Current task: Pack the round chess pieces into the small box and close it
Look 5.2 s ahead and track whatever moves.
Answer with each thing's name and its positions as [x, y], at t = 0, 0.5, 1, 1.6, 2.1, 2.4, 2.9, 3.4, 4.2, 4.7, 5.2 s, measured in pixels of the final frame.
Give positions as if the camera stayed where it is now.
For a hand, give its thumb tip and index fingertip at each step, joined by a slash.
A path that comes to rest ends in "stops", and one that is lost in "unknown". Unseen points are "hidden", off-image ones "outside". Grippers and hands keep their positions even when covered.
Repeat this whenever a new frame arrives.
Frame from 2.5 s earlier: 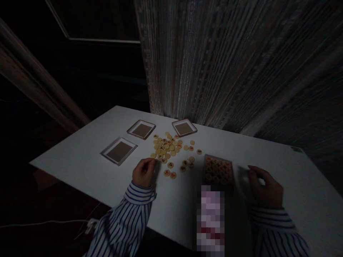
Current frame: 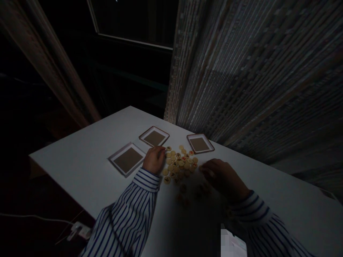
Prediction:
round wooden chess piece: [168, 149] [168, 149] [168, 148] [169, 147] [171, 152] [177, 155] [186, 168] [204, 178] [233, 186] hidden hidden
left hand: [164, 151]/[166, 149] [161, 151]/[165, 146] [161, 151]/[165, 147] [165, 146]/[168, 146] [170, 150]/[170, 149] [179, 159]/[177, 152] [189, 167]/[187, 162] [205, 178]/[205, 172] [235, 186]/[229, 181] [245, 193]/[242, 190] [245, 200]/[247, 199]
right hand: [205, 172]/[201, 170] [172, 150]/[173, 149] [167, 149]/[170, 149] [168, 151]/[170, 147] [172, 157]/[172, 152] [181, 160]/[179, 156] [211, 179]/[205, 173] [231, 196]/[224, 189] [250, 198]/[241, 189] [253, 203]/[245, 191] [250, 209]/[243, 197]

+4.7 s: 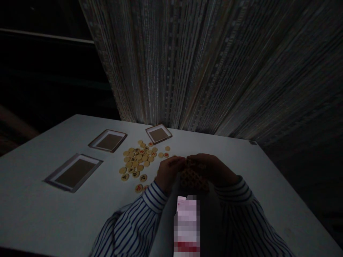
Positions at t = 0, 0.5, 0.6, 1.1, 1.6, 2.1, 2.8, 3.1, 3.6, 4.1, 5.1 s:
left hand: [185, 161]/[185, 160] [188, 167]/[190, 165] [189, 167]/[191, 166] [182, 167]/[184, 166] stops
right hand: [192, 167]/[186, 160] [194, 172]/[189, 166] [195, 174]/[190, 167] [208, 177]/[202, 172] [209, 178]/[206, 174] [207, 180]/[204, 176] stops

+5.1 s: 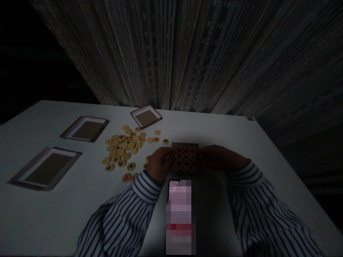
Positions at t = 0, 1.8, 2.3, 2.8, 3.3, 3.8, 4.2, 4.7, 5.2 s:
left hand: [173, 155]/[175, 152] [106, 139]/[111, 138] [104, 140]/[109, 138] [112, 148]/[119, 144] [117, 153]/[118, 145] [113, 155]/[115, 145] [107, 148]/[113, 143] [98, 141]/[105, 138] [102, 140]/[108, 137]

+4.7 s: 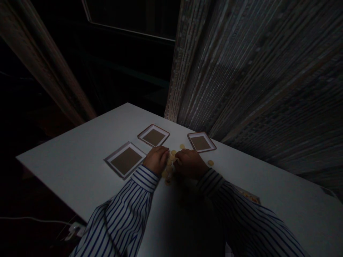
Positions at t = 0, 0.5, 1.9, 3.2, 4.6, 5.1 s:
round wooden chess piece: hidden [179, 158] [193, 165] [239, 183] [260, 198] [255, 198]
left hand: [167, 152]/[170, 150] [178, 157]/[178, 154] [195, 171]/[191, 161] [242, 189]/[233, 179] [264, 205]/[256, 196] [253, 201]/[253, 198]
right hand: [176, 162]/[177, 160] [178, 161]/[177, 156] [196, 172]/[194, 164] [238, 193]/[236, 180] [259, 207]/[253, 195] [264, 211]/[257, 199]

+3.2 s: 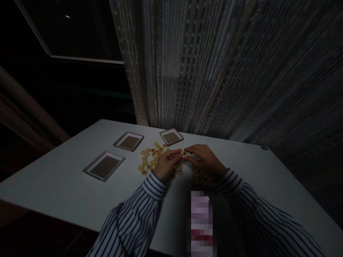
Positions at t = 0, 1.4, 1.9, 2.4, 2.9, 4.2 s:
round wooden chess piece: [184, 153] [202, 160] [203, 162] hidden hidden hidden
left hand: [183, 155]/[182, 152] [203, 162]/[201, 159] [201, 164]/[201, 162] [198, 169]/[200, 166] [198, 169]/[200, 165] [196, 169]/[197, 164]
right hand: [185, 159]/[183, 152] [203, 166]/[200, 160] [210, 169]/[205, 162] [214, 170]/[208, 164] [216, 171]/[211, 167] [216, 173]/[210, 169]

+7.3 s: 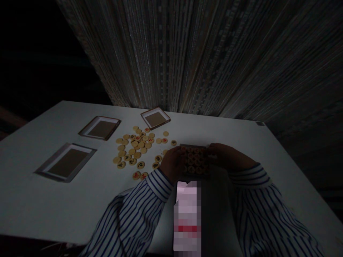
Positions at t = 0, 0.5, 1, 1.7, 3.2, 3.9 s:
left hand: [183, 157]/[185, 152] [183, 158]/[185, 152] [182, 155]/[185, 151] [178, 152]/[179, 152] [167, 150]/[169, 150] [124, 144]/[126, 142]
right hand: [207, 159]/[202, 156] [207, 161]/[202, 157] [209, 151]/[206, 151] [206, 141]/[201, 139] [181, 135]/[174, 131] [168, 137]/[163, 135]

